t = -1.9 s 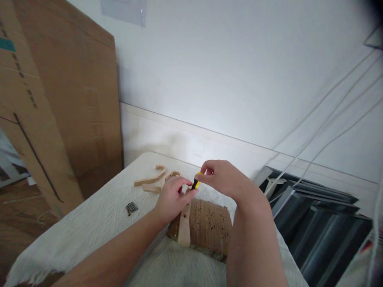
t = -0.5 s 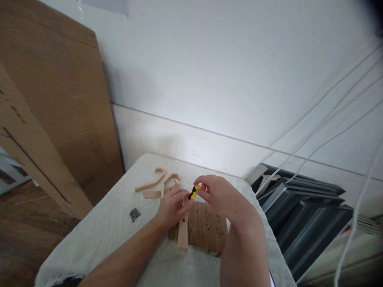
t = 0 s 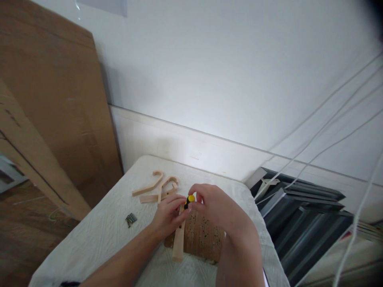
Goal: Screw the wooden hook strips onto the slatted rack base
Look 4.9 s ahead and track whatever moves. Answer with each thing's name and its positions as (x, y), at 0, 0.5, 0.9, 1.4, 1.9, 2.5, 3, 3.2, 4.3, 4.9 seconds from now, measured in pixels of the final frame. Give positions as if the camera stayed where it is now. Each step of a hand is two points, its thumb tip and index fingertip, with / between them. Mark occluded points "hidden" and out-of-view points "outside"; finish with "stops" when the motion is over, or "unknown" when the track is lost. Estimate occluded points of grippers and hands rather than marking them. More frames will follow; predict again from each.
right hand: (193, 205)/(189, 203) (192, 201)/(194, 200) (192, 199)/(185, 198) (192, 200)/(193, 202) (192, 198)/(197, 199) (195, 201)/(187, 198) (191, 202)/(192, 201) (191, 202)/(192, 197) (194, 200)/(194, 203) (194, 201)/(186, 196)

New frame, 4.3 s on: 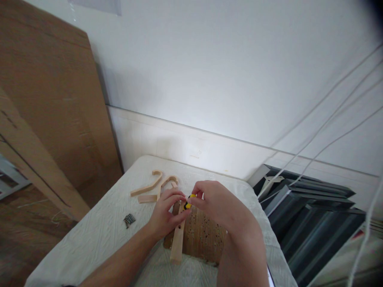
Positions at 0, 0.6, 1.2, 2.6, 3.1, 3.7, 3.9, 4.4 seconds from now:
right hand: (193, 198)/(193, 201) (192, 199)/(184, 194) (191, 198)/(195, 201) (190, 198)/(192, 196) (195, 208)/(188, 207) (197, 203)/(189, 202) (195, 200)/(191, 202) (192, 203)/(189, 202)

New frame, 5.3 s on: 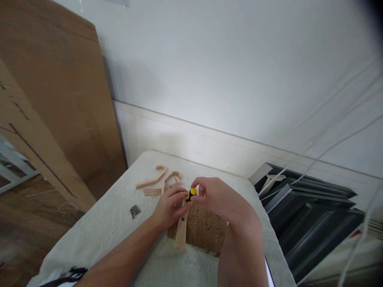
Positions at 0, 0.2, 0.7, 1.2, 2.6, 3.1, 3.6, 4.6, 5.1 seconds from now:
yellow and black screwdriver: (190, 195) (191, 196) (191, 196) (194, 194) (205, 202) (203, 197) (205, 198) (195, 209) (189, 212)
left hand: (190, 201)/(192, 197) (190, 202)/(191, 196) (190, 202)/(192, 196) (174, 191)/(175, 199) (189, 208)/(187, 209) (188, 207)/(188, 207) (193, 214)/(189, 212) (132, 208)/(136, 203) (128, 223)/(140, 214)
right hand: (195, 196)/(191, 192) (193, 193)/(195, 193) (191, 193)/(195, 192) (198, 188)/(202, 191) (206, 208)/(202, 204) (205, 203)/(204, 201) (204, 202)/(206, 201) (195, 216)/(198, 212) (188, 220)/(193, 213)

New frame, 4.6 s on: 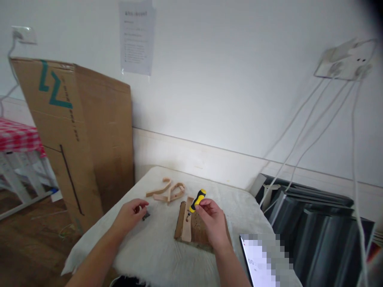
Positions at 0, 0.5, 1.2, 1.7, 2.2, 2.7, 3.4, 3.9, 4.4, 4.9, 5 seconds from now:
yellow and black screwdriver: (197, 202) (192, 206) (190, 207) (214, 197) (211, 196) (205, 197) (200, 200) stops
small dark screw: hidden hidden (149, 205) (188, 212) (189, 216) stops
left hand: (146, 206)/(148, 205) (141, 223)/(151, 216) (148, 208)/(152, 203) (190, 213)/(187, 211) (191, 218)/(188, 216) (190, 220)/(192, 220) stops
right hand: (197, 206)/(200, 205) (192, 211)/(196, 208) (189, 212)/(193, 210) (212, 199)/(215, 197) (210, 198)/(212, 197) (204, 201)/(205, 200) (200, 203)/(201, 201) stops

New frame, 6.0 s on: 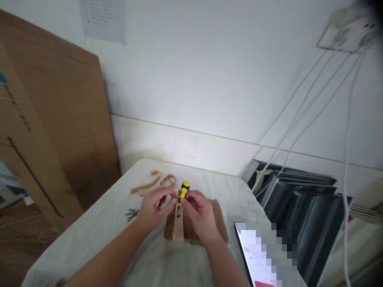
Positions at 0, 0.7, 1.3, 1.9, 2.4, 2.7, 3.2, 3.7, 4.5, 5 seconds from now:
left hand: (175, 198)/(177, 196) (171, 197)/(177, 197) (179, 200)/(180, 198) (189, 189)/(182, 193) (186, 196)/(182, 198) (186, 195)/(176, 201) (188, 200)/(183, 195) (185, 196)/(182, 192) (185, 194)/(182, 197) (187, 195)/(184, 200)
right hand: (183, 199)/(181, 199) (181, 200)/(176, 197) (184, 200)/(179, 196) (187, 199)/(181, 194) (186, 200)/(180, 196) (189, 187)/(181, 184) (188, 185)/(184, 187) (188, 186)/(186, 190) (186, 185)/(186, 192) (190, 186)/(189, 192)

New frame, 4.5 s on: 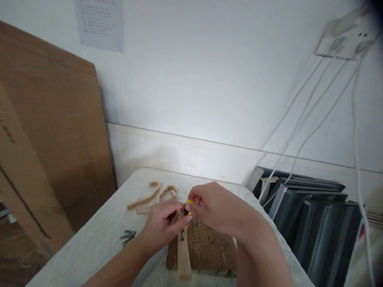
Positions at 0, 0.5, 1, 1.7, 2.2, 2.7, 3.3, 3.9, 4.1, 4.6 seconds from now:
left hand: (191, 215)/(186, 217) (193, 216)/(190, 221) (191, 212)/(184, 224) (190, 213)/(188, 213) (190, 215)/(184, 221) (189, 214)/(187, 217) (189, 217)/(182, 224) (188, 216)/(183, 221) stops
right hand: (192, 205)/(192, 212) (196, 205)/(195, 212) (195, 205)/(188, 211) (189, 202)/(187, 203) (188, 201)/(189, 204) (192, 204)/(190, 210) (190, 201)/(192, 209) (189, 202)/(192, 208) (186, 202)/(186, 199) (188, 203)/(188, 210)

